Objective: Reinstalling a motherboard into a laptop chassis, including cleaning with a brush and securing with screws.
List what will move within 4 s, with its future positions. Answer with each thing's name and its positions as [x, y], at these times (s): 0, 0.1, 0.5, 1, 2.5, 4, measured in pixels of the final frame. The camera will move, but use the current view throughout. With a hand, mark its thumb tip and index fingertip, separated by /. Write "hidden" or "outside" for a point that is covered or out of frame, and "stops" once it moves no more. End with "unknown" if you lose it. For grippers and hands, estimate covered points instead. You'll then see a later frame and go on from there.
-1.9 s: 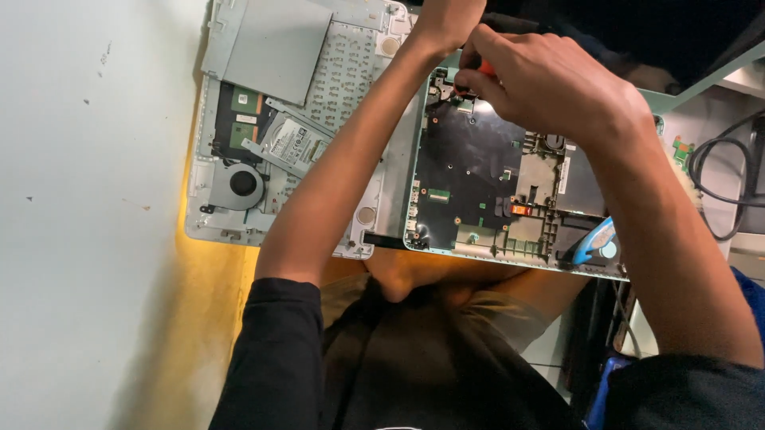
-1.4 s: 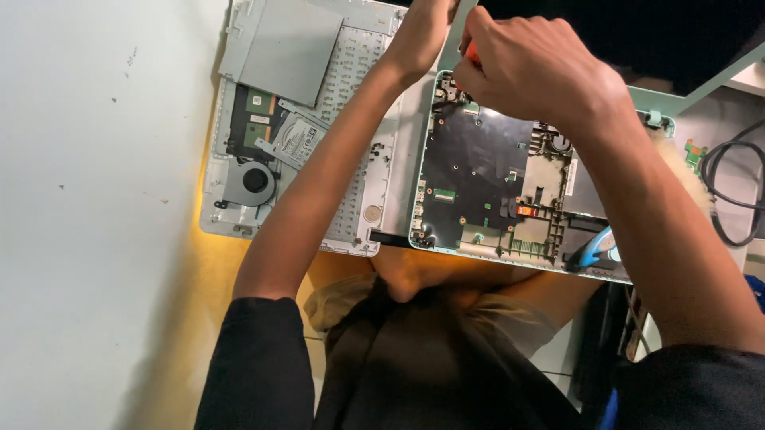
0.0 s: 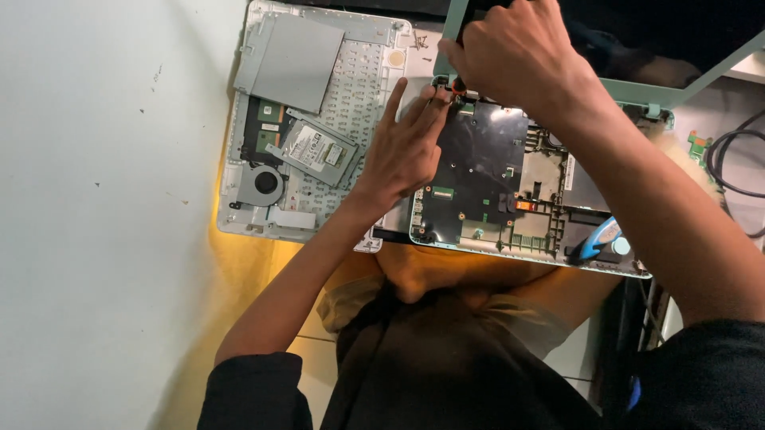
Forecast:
orange and black screwdriver: [460, 82] [460, 86] [463, 49] [460, 85] [472, 57] [465, 62]
left hand: [433, 135]/[448, 89] [433, 137]/[449, 92] [436, 136]/[448, 94] [438, 139]/[447, 92] [437, 119]/[435, 100] [452, 152]/[440, 101]
right hand: [443, 41]/[494, 58] [449, 53]/[498, 63] [455, 48]/[483, 53] [442, 45]/[498, 64] [455, 66]/[489, 50] [459, 81]/[483, 65]

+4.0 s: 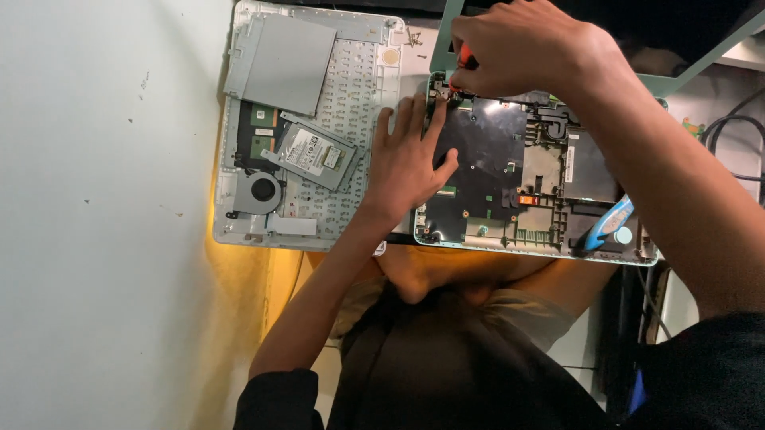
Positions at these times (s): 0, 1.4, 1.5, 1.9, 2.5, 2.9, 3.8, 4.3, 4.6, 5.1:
orange and black screwdriver: [465, 57] [455, 77] [458, 73] [457, 72] [471, 159] [468, 165] [466, 174] [464, 173] [466, 173] [471, 174]
small black screw: hidden hidden hidden hidden hidden hidden hidden hidden [408, 159] [426, 154]
left hand: [454, 149]/[440, 98] [454, 148]/[439, 99] [454, 148]/[438, 98] [455, 147]/[441, 98] [361, 174]/[367, 164] [375, 154]/[378, 151] [379, 144]/[379, 152] [375, 155]/[374, 159] [406, 160]/[411, 157] [423, 153]/[420, 152]
right hand: [459, 77]/[483, 60] [458, 82]/[485, 74] [458, 81]/[490, 75] [459, 78]/[490, 71] [473, 165]/[471, 149] [470, 170]/[466, 153] [468, 182]/[466, 165] [468, 181]/[464, 164] [472, 179]/[465, 161] [476, 175]/[468, 162]

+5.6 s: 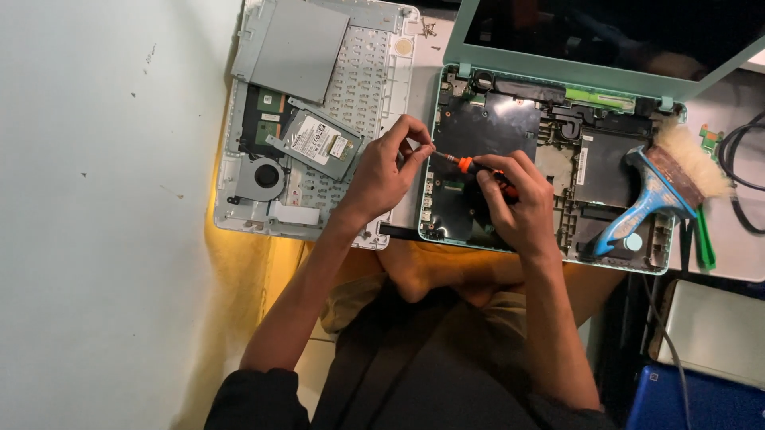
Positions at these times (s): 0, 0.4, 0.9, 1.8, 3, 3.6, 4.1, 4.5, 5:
orange and black screwdriver: [480, 171] [480, 171] [480, 171] [479, 172] [523, 98] [501, 58] [483, 51] [453, 32] [473, 38]
small black screw: [434, 150] [435, 152] [429, 150] [432, 156] [457, 94] [449, 88] hidden hidden hidden
left hand: [430, 147]/[427, 144] [428, 148]/[433, 149] [421, 148]/[429, 150] [423, 152]/[435, 156] [454, 176]/[459, 143] [450, 179]/[457, 145] [449, 175]/[456, 148] [449, 177]/[458, 148] [478, 81]/[469, 74]
right hand: [483, 170]/[476, 159] [483, 171]/[476, 160] [482, 172]/[476, 159] [482, 172]/[475, 159] [520, 97]/[529, 89] [496, 64]/[497, 54] [473, 60]/[487, 52] [441, 41]/[472, 30] [470, 22]/[489, 16]

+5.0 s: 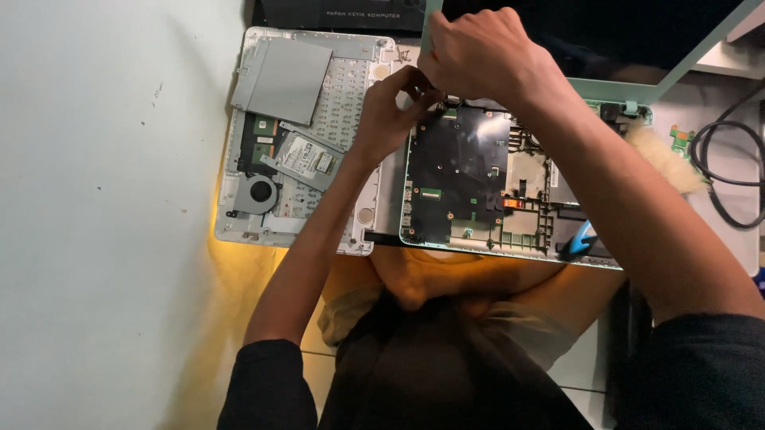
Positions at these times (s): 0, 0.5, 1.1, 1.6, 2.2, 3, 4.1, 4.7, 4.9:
orange and black screwdriver: [434, 60] [437, 72] [425, 70] [433, 82] [430, 64] [428, 67] [436, 67] [435, 63] [452, 79]
left hand: [441, 96]/[434, 90] [432, 88]/[435, 83] [408, 81]/[429, 79] [410, 89]/[428, 84] [410, 96]/[425, 81] [408, 95]/[421, 87] [411, 99]/[427, 81] [414, 98]/[426, 79] [419, 91]/[428, 78]
right hand: [429, 46]/[447, 40] [418, 51]/[461, 42] [429, 52]/[463, 61] [412, 54]/[456, 54] [430, 59]/[468, 60] [418, 71]/[449, 57] [432, 85]/[451, 64] [437, 80]/[460, 71] [442, 92]/[463, 76]

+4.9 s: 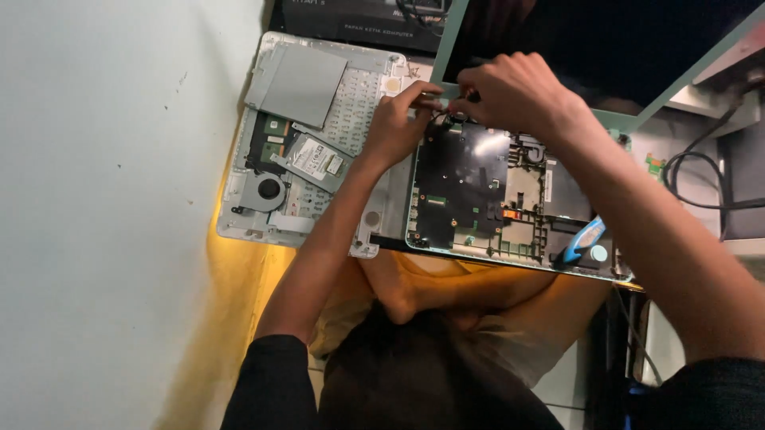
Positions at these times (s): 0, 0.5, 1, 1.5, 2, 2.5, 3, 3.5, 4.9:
orange and black screwdriver: [467, 96] [496, 191] [394, 141] [368, 103] [364, 112] stops
blue-handled paintbrush: [594, 229] [594, 229] [594, 229] [605, 206] [496, 144] [431, 121] [455, 115] [432, 124] [634, 123]
left hand: [434, 106]/[443, 94] [475, 174]/[489, 176] [398, 125]/[391, 139] [380, 107]/[361, 99] [482, 230]/[484, 181] [477, 232]/[476, 185] [477, 233]/[477, 185] [477, 231]/[474, 189] [477, 233]/[481, 186]
right hand: [454, 109]/[473, 96] [507, 212]/[505, 180] [602, 243]/[594, 208] [614, 234]/[608, 200] [509, 173]/[508, 146] [436, 140]/[438, 124] [447, 129]/[446, 109] [432, 142]/[442, 124] [630, 149]/[647, 124]

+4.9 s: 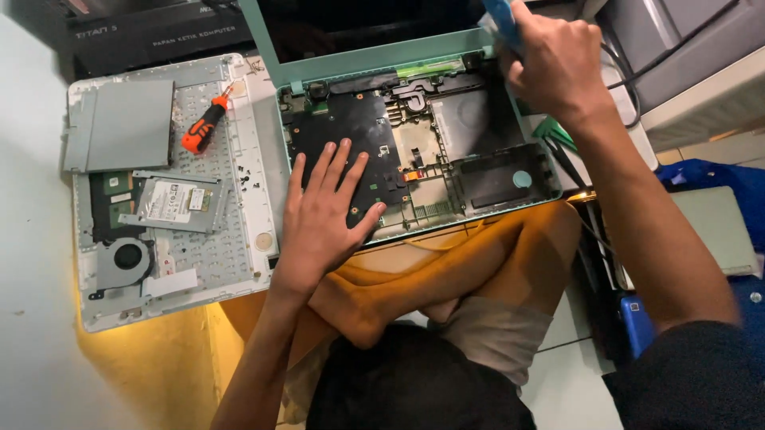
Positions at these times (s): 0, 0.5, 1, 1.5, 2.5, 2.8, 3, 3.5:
blue-handled paintbrush: [501, 24] [490, 47] [526, 37] [487, 100] [451, 206] [548, 133] [498, 171] [456, 200]
right hand: [509, 53]/[512, 19] [464, 71]/[488, 51] [505, 58]/[523, 40] [479, 96]/[488, 77] [477, 221]/[456, 192] [535, 159]/[556, 140] [502, 189]/[503, 159] [473, 214]/[472, 190]

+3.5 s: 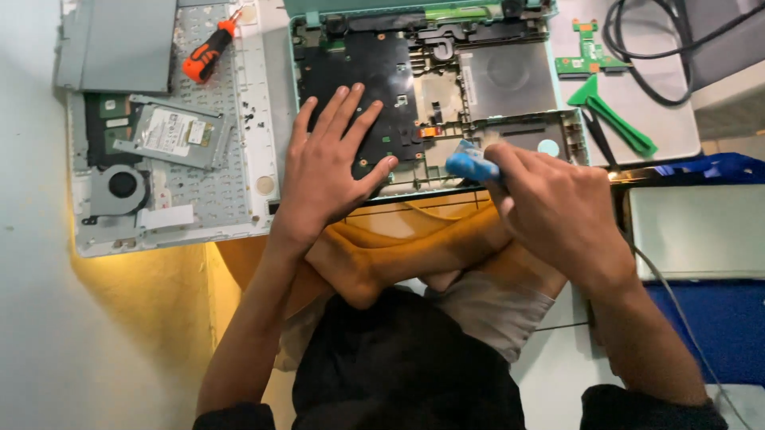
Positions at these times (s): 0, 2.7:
blue-handled paintbrush: [475, 162] outside
left hand: [395, 159]/[380, 101] [377, 149]/[376, 134]
right hand: [491, 179]/[494, 154] outside

